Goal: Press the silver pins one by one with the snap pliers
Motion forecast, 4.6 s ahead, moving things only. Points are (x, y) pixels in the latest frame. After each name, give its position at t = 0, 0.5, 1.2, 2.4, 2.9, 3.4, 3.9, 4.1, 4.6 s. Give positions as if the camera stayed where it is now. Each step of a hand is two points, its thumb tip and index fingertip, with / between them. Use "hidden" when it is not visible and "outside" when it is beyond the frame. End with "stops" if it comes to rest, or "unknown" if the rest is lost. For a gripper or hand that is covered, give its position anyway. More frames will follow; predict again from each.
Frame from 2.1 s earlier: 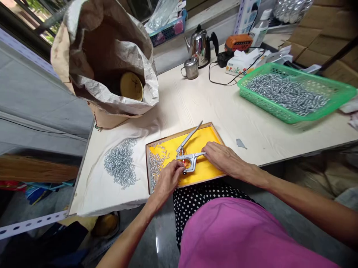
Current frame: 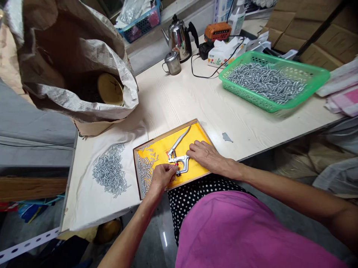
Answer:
silver snap pliers: (183, 159) (184, 158) (185, 159) (180, 156) (172, 155) (184, 161) (186, 160) (184, 160) (174, 156)
left hand: (180, 166)/(176, 174) (183, 166)/(176, 174) (188, 160)/(184, 147) (167, 180)/(167, 181) (150, 172)/(153, 172) (120, 170)/(123, 168) (119, 168)/(121, 168) stops
right hand: (191, 155)/(191, 157) (192, 158)/(181, 139) (190, 159)/(190, 148) (190, 151)/(191, 155) (183, 152)/(182, 153) (195, 160)/(195, 159) (195, 159)/(194, 159) (196, 158)/(194, 160) (186, 152)/(184, 156)

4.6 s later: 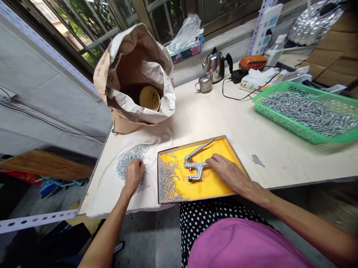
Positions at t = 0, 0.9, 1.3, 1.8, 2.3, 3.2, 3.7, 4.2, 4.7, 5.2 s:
silver snap pliers: (198, 166) (204, 168) (204, 168) (204, 168) (205, 165) (205, 168) (205, 168) (206, 168) (206, 169) (206, 173)
left hand: (142, 164)/(144, 164) (200, 174)/(195, 178) (203, 174)/(195, 179) (201, 175)/(196, 181) (193, 165)/(192, 169) (186, 175)/(190, 175) (202, 173)/(196, 179) (203, 175)/(198, 180) (205, 178)/(198, 184) (208, 182)/(200, 185)
right hand: (212, 164)/(209, 168) (214, 167)/(213, 168) (213, 167)/(213, 168) (214, 168)/(213, 169) (216, 165)/(214, 168) (214, 168)/(213, 169) (215, 169)/(213, 170) (216, 169)/(213, 171) (211, 154)/(207, 154) (209, 150)/(207, 151)

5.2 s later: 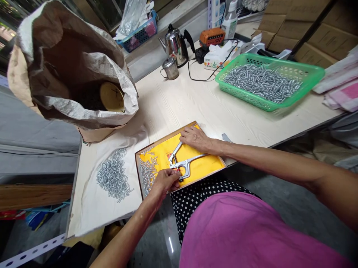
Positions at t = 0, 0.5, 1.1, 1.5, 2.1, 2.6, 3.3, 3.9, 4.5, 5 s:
silver snap pliers: (185, 163) (186, 164) (186, 164) (185, 161) (183, 162) (172, 163) (182, 161) (180, 161) (183, 158) (184, 158)
small silver pin: hidden hidden hidden hidden hidden hidden hidden hidden (164, 169) (177, 167)
left hand: (185, 172)/(179, 176) (185, 174)/(179, 177) (181, 171)/(177, 173) (189, 162)/(185, 150) (183, 161)/(178, 149) (125, 178)/(128, 176) (124, 171)/(125, 172) (126, 170)/(128, 171) (164, 168)/(162, 169) (178, 165)/(176, 170)
right hand: (183, 140)/(183, 142) (192, 161)/(183, 143) (195, 163)/(190, 152) (192, 163)/(188, 150) (189, 162)/(185, 152) (182, 161)/(186, 163) (193, 161)/(195, 164) (191, 160)/(189, 163) (192, 155)/(194, 156) (192, 155)/(193, 156)

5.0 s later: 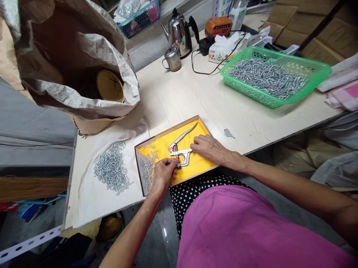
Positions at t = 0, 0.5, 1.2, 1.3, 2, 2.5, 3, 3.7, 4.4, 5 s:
silver snap pliers: (185, 153) (184, 153) (185, 153) (184, 153) (185, 155) (182, 159) (177, 165) (180, 162) stops
left hand: (179, 159)/(177, 164) (183, 160)/(178, 167) (184, 161)/(178, 167) (183, 160)/(178, 167) (183, 158)/(184, 152) (180, 160)/(179, 150) (171, 180)/(175, 177) (121, 174)/(124, 173) (124, 172)/(126, 173) (165, 172)/(167, 174)
right hand: (194, 149)/(194, 150) (193, 149)/(193, 150) (195, 153)/(185, 133) (194, 152)/(186, 134) (188, 157)/(187, 150) (187, 162)/(182, 150) (183, 162)/(184, 160) (185, 158)/(188, 158) stops

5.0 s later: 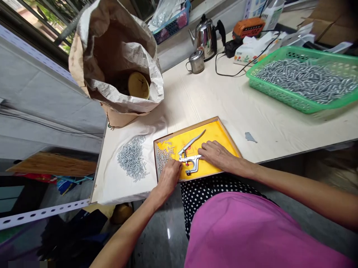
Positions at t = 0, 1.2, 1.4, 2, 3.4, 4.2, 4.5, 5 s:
silver snap pliers: (194, 159) (193, 159) (193, 159) (194, 161) (196, 161) (202, 157) (202, 157) (192, 160)
left hand: (179, 166)/(181, 169) (193, 163)/(186, 171) (195, 165)/(188, 171) (196, 168)/(189, 173) (191, 166)/(188, 165) (205, 160)/(203, 156) (204, 159)/(203, 154) (174, 158)/(174, 162)
right hand: (199, 157)/(201, 155) (199, 155)/(199, 155) (201, 155)/(199, 155) (198, 157)/(199, 154) (206, 162)/(199, 146) (208, 157)/(209, 156) (206, 158)/(206, 153) (201, 161)/(202, 161)

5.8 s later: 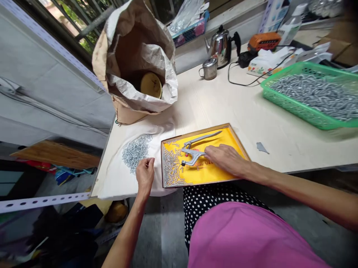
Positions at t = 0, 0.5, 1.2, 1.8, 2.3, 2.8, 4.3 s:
silver snap pliers: (195, 153) (199, 161) (208, 159) (218, 156) (209, 161) (209, 162) (210, 164)
small silver pin: hidden hidden (191, 162) (198, 162) (200, 166) (201, 169) (205, 172)
left hand: (152, 159)/(154, 162) (146, 156)/(148, 157) (191, 162)/(189, 164) (195, 164)/(195, 167) (202, 164)/(199, 169) (203, 167)/(199, 174) (206, 171)/(201, 180)
right hand: (208, 155)/(210, 158) (214, 162)/(218, 165) (222, 160)/(221, 164) (238, 158)/(231, 160) (222, 161)/(220, 163) (218, 160)/(220, 161) (212, 141)/(213, 143)

